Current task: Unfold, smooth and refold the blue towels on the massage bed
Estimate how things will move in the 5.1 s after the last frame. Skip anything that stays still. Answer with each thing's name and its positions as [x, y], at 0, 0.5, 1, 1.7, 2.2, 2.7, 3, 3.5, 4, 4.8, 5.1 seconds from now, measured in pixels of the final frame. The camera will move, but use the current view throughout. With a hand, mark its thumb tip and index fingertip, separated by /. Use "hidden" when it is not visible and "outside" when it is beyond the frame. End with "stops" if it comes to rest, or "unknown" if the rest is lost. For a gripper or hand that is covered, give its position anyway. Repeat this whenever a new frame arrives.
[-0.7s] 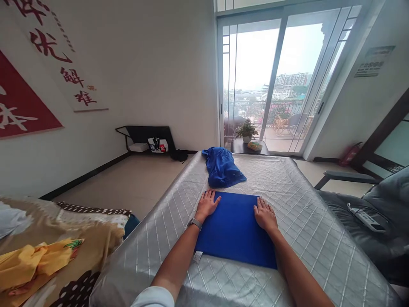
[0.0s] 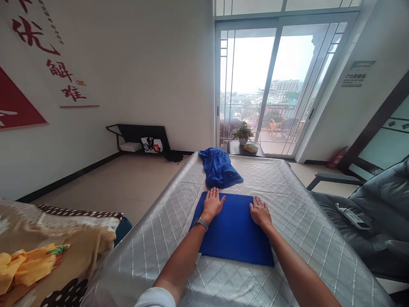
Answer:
left hand: [227, 197]/[221, 189] [248, 205]/[244, 198] [212, 199]/[206, 192] [261, 219]/[255, 208] [210, 218]/[204, 207] [262, 244]/[258, 226] [240, 246]/[237, 226] [206, 244]/[202, 225] [207, 244]/[202, 225] [261, 234]/[258, 218] [221, 225]/[215, 212]
right hand: [251, 203]/[254, 196] [252, 204]/[254, 196] [251, 203]/[254, 196] [255, 217]/[255, 206] [254, 215]/[256, 205] [258, 253]/[255, 236] [256, 252]/[257, 237] [259, 258]/[262, 241] [260, 239]/[260, 227] [258, 238]/[258, 224] [255, 236]/[258, 223]

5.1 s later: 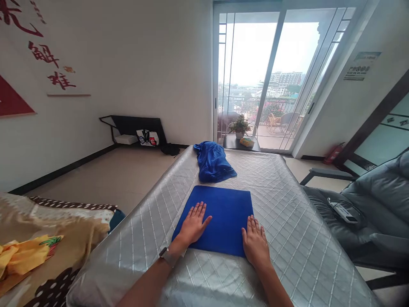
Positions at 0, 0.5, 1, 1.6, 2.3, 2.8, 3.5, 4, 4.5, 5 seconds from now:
left hand: [211, 219]/[206, 206] [196, 217]/[191, 204] [194, 217]/[190, 204] [242, 215]/[239, 203] [202, 198]/[195, 191] [203, 198]/[196, 190] [236, 206]/[234, 196] [237, 198]/[235, 191] [211, 193]/[208, 186] [212, 192]/[207, 185]
right hand: [244, 230]/[248, 217] [244, 218]/[247, 208] [242, 213]/[247, 204] [243, 215]/[246, 204] [243, 214]/[247, 204] [243, 199]/[247, 192] [243, 200]/[247, 192] [244, 200]/[247, 192] [244, 198]/[247, 192] [248, 192]/[248, 191]

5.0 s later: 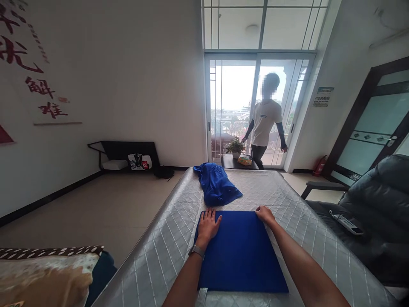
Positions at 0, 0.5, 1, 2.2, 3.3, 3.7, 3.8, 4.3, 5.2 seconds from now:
left hand: [221, 216]/[214, 209] [220, 218]/[214, 209] [219, 217]/[213, 209] [220, 215]/[215, 209] [255, 218]/[252, 212] [230, 216]/[225, 209] [221, 215]/[215, 209] [214, 216]/[207, 209] [263, 216]/[261, 212]
right hand: [257, 212]/[256, 211] [257, 212]/[255, 212] [259, 210]/[257, 211] [248, 220]/[251, 211] [253, 223]/[252, 213] [249, 220]/[252, 211] unknown

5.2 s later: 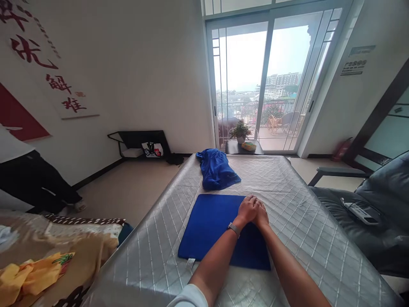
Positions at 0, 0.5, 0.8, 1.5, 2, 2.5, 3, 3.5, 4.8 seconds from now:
left hand: [258, 201]/[257, 197] [244, 202]/[241, 196] [216, 198]/[211, 192] [212, 198]/[206, 192] [231, 203]/[228, 195] [229, 213]/[224, 203] [208, 211]/[201, 202] [263, 244]/[260, 226] [262, 276]/[260, 248]
right hand: [250, 208]/[250, 198] [249, 203]/[251, 195] [249, 203]/[251, 195] [246, 207]/[249, 198] [246, 210]/[250, 201] [246, 210]/[250, 201] [248, 228]/[250, 216] [252, 249]/[248, 231] unknown

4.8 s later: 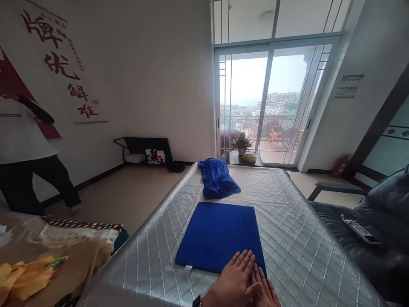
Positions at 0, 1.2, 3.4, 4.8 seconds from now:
folded blue towel: [223, 235] [223, 235] [283, 262] [264, 185]
left hand: [259, 288]/[258, 259] [216, 272]/[219, 267] [226, 202]/[229, 201] [242, 194]/[243, 194]

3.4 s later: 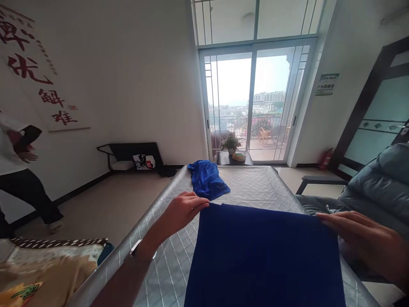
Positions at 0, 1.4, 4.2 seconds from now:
folded blue towel: [265, 260] [253, 183] [253, 183]
loose blue towel: [208, 182] [208, 182] [238, 198]
left hand: [208, 204]/[211, 203] [232, 194]/[233, 194] unknown
right hand: [321, 218]/[308, 209] [278, 196]/[276, 195] [262, 197]/[256, 198]

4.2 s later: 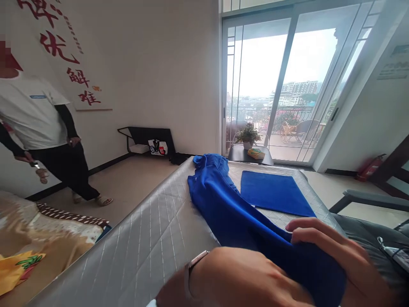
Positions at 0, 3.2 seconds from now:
loose blue towel: [252, 229] outside
right hand: [306, 247]/[290, 243] outside

